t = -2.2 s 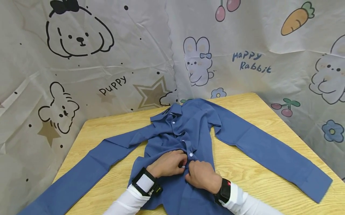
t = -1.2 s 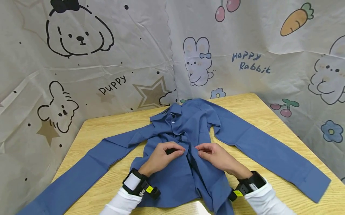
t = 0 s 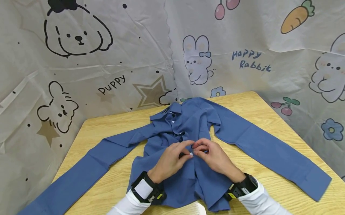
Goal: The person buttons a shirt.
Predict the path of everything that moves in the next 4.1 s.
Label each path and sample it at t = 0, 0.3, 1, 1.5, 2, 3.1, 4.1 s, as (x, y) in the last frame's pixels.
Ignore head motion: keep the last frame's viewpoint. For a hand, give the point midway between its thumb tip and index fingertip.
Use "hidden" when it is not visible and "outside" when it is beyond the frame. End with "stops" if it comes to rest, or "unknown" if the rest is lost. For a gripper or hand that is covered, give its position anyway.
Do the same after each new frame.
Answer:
left hand: (189, 148) (189, 150) (186, 156) (188, 153) (187, 152) (187, 149) (189, 156)
right hand: (189, 148) (189, 150) (187, 154) (189, 154) (190, 153) (190, 153) (190, 156)

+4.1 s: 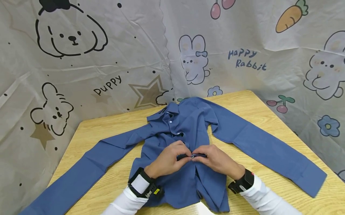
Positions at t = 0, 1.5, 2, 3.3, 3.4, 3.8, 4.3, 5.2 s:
left hand: (187, 156) (185, 148) (185, 147) (186, 151) (186, 152) (185, 152) (184, 150) (181, 149)
right hand: (188, 156) (190, 150) (189, 153) (190, 150) (189, 149) (187, 154) (187, 151) (185, 150)

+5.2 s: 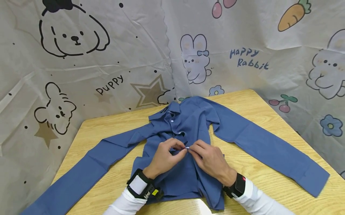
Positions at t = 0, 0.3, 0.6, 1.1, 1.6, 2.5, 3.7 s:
blue long-sleeved button-up shirt: (185, 142) (185, 141) (185, 142) (182, 144) (182, 144) (181, 146) (175, 134)
left hand: (183, 148) (185, 146) (185, 151) (156, 127) (146, 120) (148, 125) (138, 95)
right hand: (186, 149) (186, 150) (187, 155) (185, 135) (185, 111) (183, 108) (188, 86)

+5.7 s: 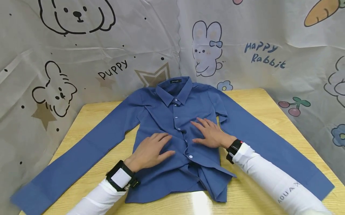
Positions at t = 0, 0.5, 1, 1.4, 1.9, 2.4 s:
left hand: (170, 143) (158, 162) (152, 170) (158, 196) (150, 199) (167, 150)
right hand: (188, 130) (194, 144) (197, 144) (187, 142) (187, 134) (186, 127)

